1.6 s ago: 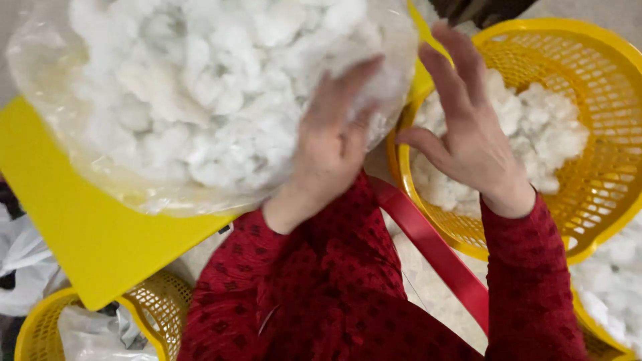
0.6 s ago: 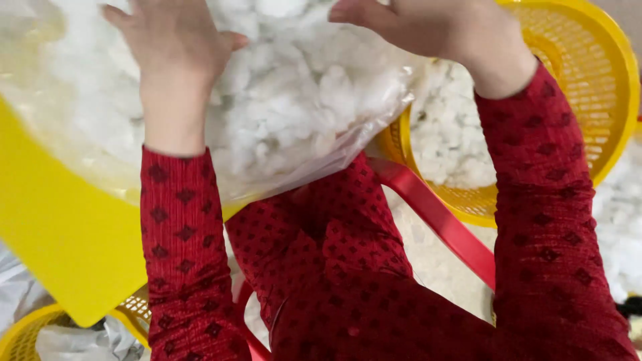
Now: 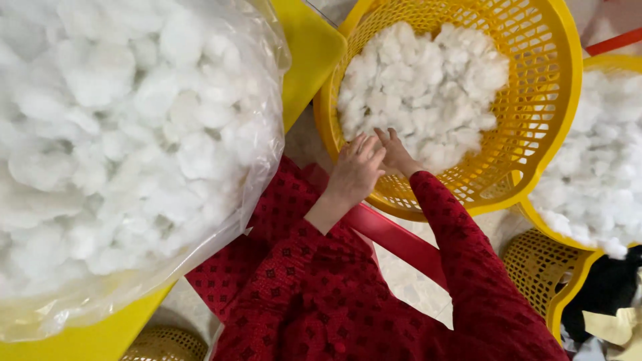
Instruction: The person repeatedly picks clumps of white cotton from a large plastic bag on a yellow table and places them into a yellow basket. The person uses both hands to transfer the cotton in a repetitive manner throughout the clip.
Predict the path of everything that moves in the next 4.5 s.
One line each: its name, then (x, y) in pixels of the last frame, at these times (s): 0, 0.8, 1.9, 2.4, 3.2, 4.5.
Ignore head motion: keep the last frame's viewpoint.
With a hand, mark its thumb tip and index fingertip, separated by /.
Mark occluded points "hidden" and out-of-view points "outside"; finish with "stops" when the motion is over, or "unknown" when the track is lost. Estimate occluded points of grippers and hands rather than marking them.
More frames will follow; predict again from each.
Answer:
white cotton clump: (386, 125) (395, 111) outside hidden hidden hidden
left hand: (381, 172)/(381, 150) (396, 123)/(385, 100) outside (81, 141)/outside (81, 165)/outside (269, 177)/(251, 132)
right hand: (375, 154)/(370, 132) (418, 139)/(407, 122) (137, 179)/(37, 98) (107, 182)/(60, 111) (231, 116)/(221, 71) (306, 148)/(290, 105)

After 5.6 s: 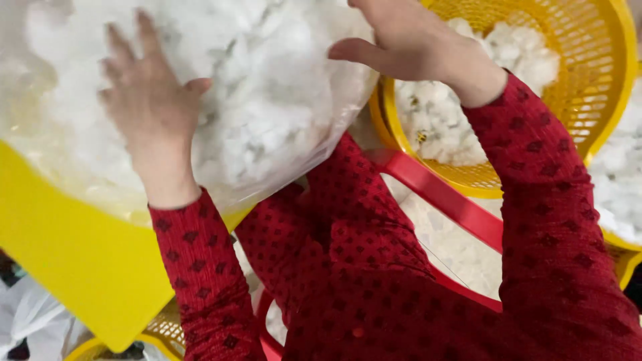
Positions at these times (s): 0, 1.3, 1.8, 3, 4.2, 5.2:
white cotton clump: hidden (465, 87) (433, 54) hidden hidden hidden
left hand: (217, 85)/(149, 13) (475, 109)/(471, 90) (418, 75)/(427, 44) (235, 106)/(183, 26) (390, 122)/(375, 76) (143, 123)/(48, 95)

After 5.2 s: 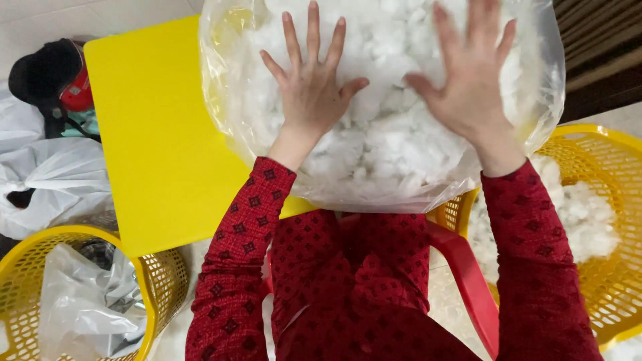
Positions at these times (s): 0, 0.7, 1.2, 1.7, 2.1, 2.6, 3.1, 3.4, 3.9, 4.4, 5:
white cotton clump: hidden hidden (516, 222) (523, 222) (583, 222) (430, 163) hidden hidden hidden hidden hidden
white cotton clump: hidden hidden hidden hidden hidden hidden hidden hidden hidden (450, 222) (511, 228)
left hand: (364, 80)/(339, 21) (392, 113)/(387, 49) (548, 258)/(563, 243) (524, 227)/(534, 217) (584, 239)/(584, 188) (410, 162)/(408, 144) (346, 161)/(335, 98) (356, 163)/(349, 107) (476, 169)/(483, 131) (522, 222)/(551, 201) (526, 211)/(547, 195)
right hand: (415, 84)/(443, 16) (531, 152)/(576, 80) (507, 220)/(509, 215) (530, 226)/(530, 227) (604, 252)/(602, 248) (454, 157)/(451, 135) (356, 157)/(363, 101) (353, 162)/(358, 109) (559, 198)/(601, 167) (441, 234)/(438, 229) (532, 245)/(523, 234)

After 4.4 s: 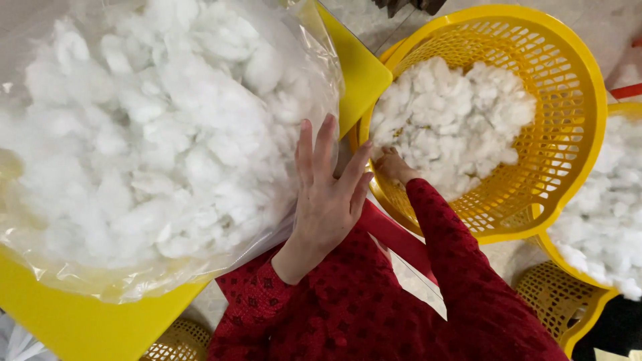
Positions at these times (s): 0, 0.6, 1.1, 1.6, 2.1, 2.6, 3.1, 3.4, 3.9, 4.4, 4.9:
white cotton clump: (381, 150) (409, 142) (223, 204) (143, 259) hidden hidden hidden hidden hidden hidden hidden
white cotton clump: hidden hidden hidden hidden hidden hidden hidden (404, 168) (395, 159) (157, 171) hidden
left hand: (364, 173)/(368, 143) (350, 169)/(348, 149) (230, 222)/(198, 195) (93, 307)/(71, 290) (207, 229)/(132, 195) (173, 247)/(84, 221) (380, 213)/(379, 182) (383, 205)/(383, 178) (380, 194)/(366, 155) (125, 195)/(98, 166) (184, 163)/(135, 117)
right hand: (380, 168)/(377, 163) (432, 149)/(423, 140) (270, 224)/(246, 180) (200, 217)/(189, 208) (208, 210)/(157, 170) (238, 247)/(180, 184) (396, 158)/(392, 141) (395, 194)/(394, 188) (431, 169)/(418, 159) (207, 161)/(180, 156) (174, 143)/(145, 98)

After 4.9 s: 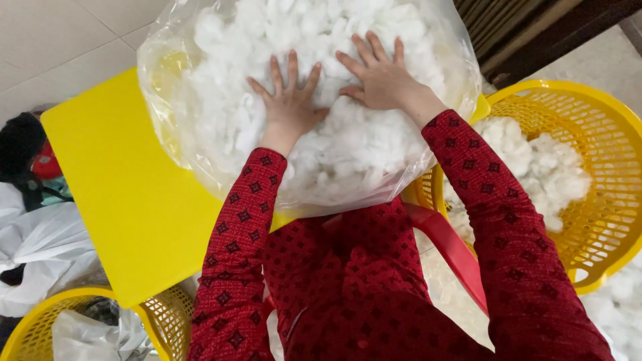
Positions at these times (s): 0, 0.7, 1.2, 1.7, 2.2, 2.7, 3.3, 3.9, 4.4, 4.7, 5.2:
white cotton clump: hidden hidden (448, 194) (456, 196) (524, 190) (427, 149) (235, 151) (208, 156) (257, 139) hidden hidden
left hand: (329, 115)/(318, 61) (478, 175)/(494, 154) (485, 206)/(504, 194) (486, 197)/(495, 188) (494, 210)/(481, 180) (427, 152)/(419, 116) (235, 149)/(228, 132) (208, 170)/(174, 137) (217, 162)/(223, 144) (280, 134)/(243, 76) (287, 147)/(259, 83)
right hand: (340, 93)/(338, 50) (532, 135)/(528, 126) (434, 209)/(432, 209) (474, 204)/(468, 200) (566, 208)/(561, 193) (443, 204)/(446, 194) (334, 54)/(339, 33) (319, 109)/(310, 16) (296, 122)/(280, 101) (295, 117)/(288, 56) (297, 130)/(287, 76)

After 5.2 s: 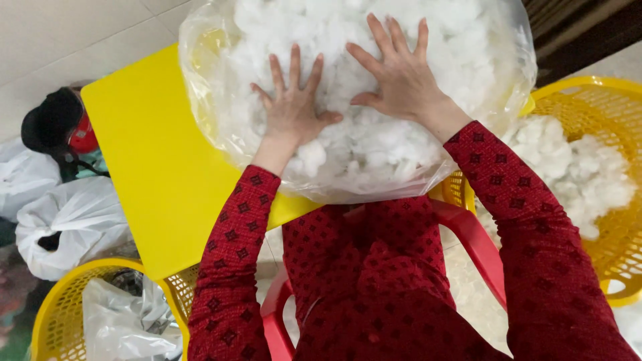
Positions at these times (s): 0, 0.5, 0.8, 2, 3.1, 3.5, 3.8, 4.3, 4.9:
white cotton clump: hidden hidden (515, 215) (610, 178) hidden hidden hidden hidden hidden
left hand: (340, 123)/(319, 56) (392, 91)/(415, 41) (555, 236)/(585, 199) (568, 207)/(570, 174) (293, 68)/(261, 4) (322, 99)/(303, 49) (301, 96)/(279, 16) (519, 210)/(553, 184) (494, 239)/(517, 212)
right hand: (352, 107)/(348, 49) (619, 131)/(639, 113) (496, 226)/(496, 218) outside/(636, 192) (354, 61)/(361, 4) (326, 92)/(336, 55) (337, 86)/outside (547, 159)/(555, 128) (472, 256)/(478, 242)

